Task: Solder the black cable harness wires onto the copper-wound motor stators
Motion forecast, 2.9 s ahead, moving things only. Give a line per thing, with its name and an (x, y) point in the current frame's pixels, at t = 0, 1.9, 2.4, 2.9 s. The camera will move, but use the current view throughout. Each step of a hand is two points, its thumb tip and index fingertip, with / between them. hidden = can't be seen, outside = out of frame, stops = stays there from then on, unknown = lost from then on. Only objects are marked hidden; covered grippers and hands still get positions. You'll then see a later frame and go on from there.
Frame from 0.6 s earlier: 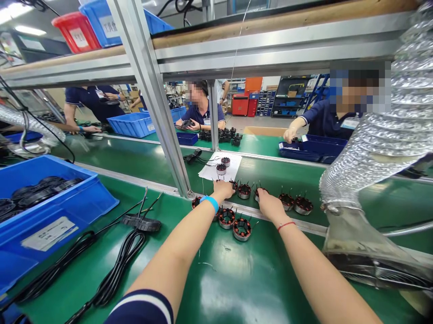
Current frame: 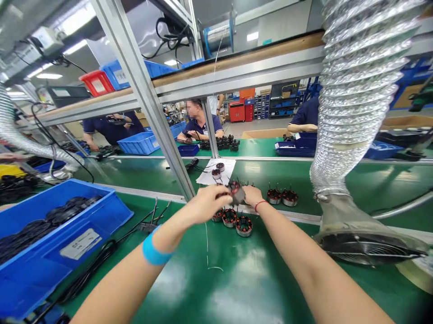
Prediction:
copper-wound motor stator: (236, 193) outside outside hidden
copper-wound motor stator: (274, 196) (255, 197) outside hidden
copper-wound motor stator: (290, 198) (275, 197) outside hidden
left hand: (230, 196)/(231, 199) (275, 199)/(267, 193) outside (250, 226)/(250, 220)

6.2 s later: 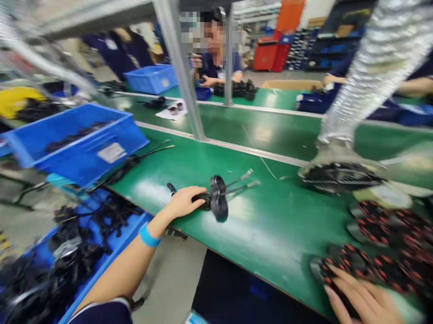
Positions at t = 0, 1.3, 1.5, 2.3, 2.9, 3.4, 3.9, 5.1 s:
black cable harness with plastic housing: (211, 198) (285, 249) (285, 249) (285, 249) (285, 249) (276, 262) (265, 252) (272, 250)
soldering iron: hidden outside outside outside hidden outside outside (357, 255)
solder wire: (266, 167) (289, 149) (283, 157) (376, 167) (376, 167) (376, 167) (376, 167) (300, 161)
copper-wound motor stator: hidden (351, 258) (351, 258) (353, 259) (420, 279) (420, 279) (418, 303) (332, 246)
copper-wound motor stator: (393, 262) (393, 262) (393, 262) (382, 253) outside stops
copper-wound motor stator: (358, 232) (358, 232) (358, 232) (358, 232) (404, 248) (396, 246) stops
left hand: (204, 199)/(207, 192) (296, 188)/(287, 192) (308, 206)/(298, 208) (344, 257)/(338, 219) (382, 263)/(360, 230) (331, 285)/(314, 268) (300, 250)/(296, 249) (325, 226)/(318, 231)
right hand: (329, 293)/(325, 281) outside unknown

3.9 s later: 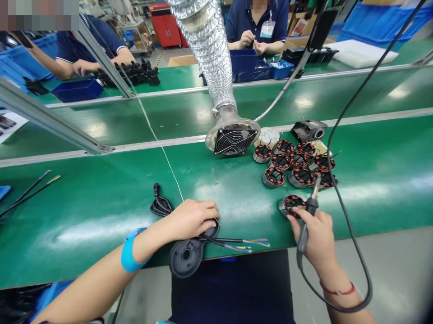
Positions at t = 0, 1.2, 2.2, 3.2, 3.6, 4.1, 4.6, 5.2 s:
soldering iron: (309, 216) (255, 199) (255, 198) (262, 204) (259, 201) stops
solder wire: (162, 148) (169, 147) (157, 155) stops
copper-wound motor stator: (292, 206) (241, 201) stops
left hand: (217, 220)/(218, 220) (232, 188)/(230, 195) (242, 192)/(236, 205) (226, 216)/(229, 219) (223, 210)/(227, 215) (226, 214)/(226, 223) (235, 213)/(230, 211) (231, 199)/(228, 207)
right hand: (288, 214)/(289, 208) (242, 211)/(240, 194) (242, 210)/(241, 193) (245, 212)/(250, 193) (240, 205)/(247, 187) stops

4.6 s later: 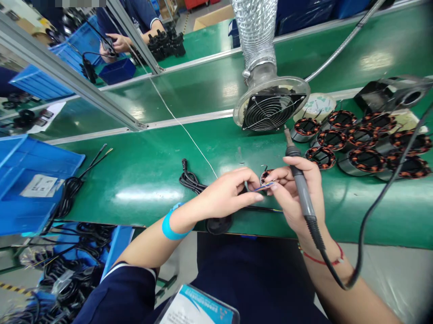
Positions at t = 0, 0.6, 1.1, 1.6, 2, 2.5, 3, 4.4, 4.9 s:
black cable harness with plastic housing: (218, 214) (218, 214) (219, 214) (221, 204) stops
soldering iron: (300, 182) (300, 183) (304, 180) (329, 192) (316, 207) (311, 207) (308, 207) stops
solder wire: (183, 126) (179, 127) (181, 124) (188, 121) (189, 128) (193, 129) stops
left hand: (264, 194)/(258, 191) (261, 179)/(256, 187) (271, 184)/(265, 193) (258, 168)/(257, 172) stops
right hand: (270, 185)/(286, 162) (270, 186)/(283, 164) (272, 189)/(287, 167) (301, 181)/(306, 164) (288, 193)/(297, 189) (288, 195)/(294, 190) (285, 195)/(291, 191) (284, 196)/(288, 187) (284, 196)/(288, 187)

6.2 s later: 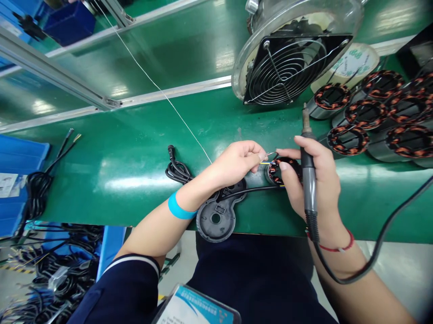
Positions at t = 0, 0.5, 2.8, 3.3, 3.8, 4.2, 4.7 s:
soldering iron: (309, 167) (301, 170) (336, 231) (336, 232) (336, 232) (339, 208) (309, 187)
solder wire: (171, 104) (168, 98) (182, 108) (182, 109) (182, 110) (182, 110) (178, 106)
left hand: (265, 156)/(264, 163) (261, 155)/(260, 157) (261, 167)/(259, 174) stops
right hand: (281, 168)/(298, 138) (275, 167)/(282, 138) (303, 215)/(314, 205) unknown

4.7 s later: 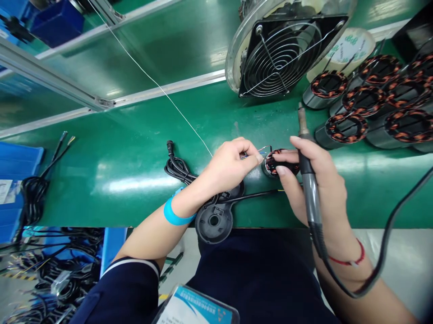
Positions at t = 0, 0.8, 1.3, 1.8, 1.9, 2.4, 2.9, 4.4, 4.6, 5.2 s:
soldering iron: (309, 176) (305, 176) (304, 171) (315, 171) (311, 177) (326, 183) (342, 232) (343, 207) (349, 195) (297, 176)
solder wire: (170, 100) (175, 92) (171, 94) (185, 84) (176, 94) (191, 93) (183, 103) (185, 108) (180, 98) (168, 83)
left hand: (261, 157)/(257, 164) (260, 158)/(258, 163) (255, 151)/(256, 152) (267, 164)/(269, 168) (260, 163)/(264, 168) (263, 166)/(263, 172) (261, 163)/(264, 170) (261, 162)/(263, 169) (263, 162)/(264, 168) (266, 159)/(265, 164)
right hand: (278, 170)/(291, 136) (280, 168)/(291, 136) (275, 168)/(289, 133) (280, 169)/(303, 131) (276, 175)/(297, 137) (297, 175)/(320, 143) (308, 212)/(319, 199) (309, 193)/(346, 168) (306, 172)/(313, 146) (280, 169)/(277, 146)

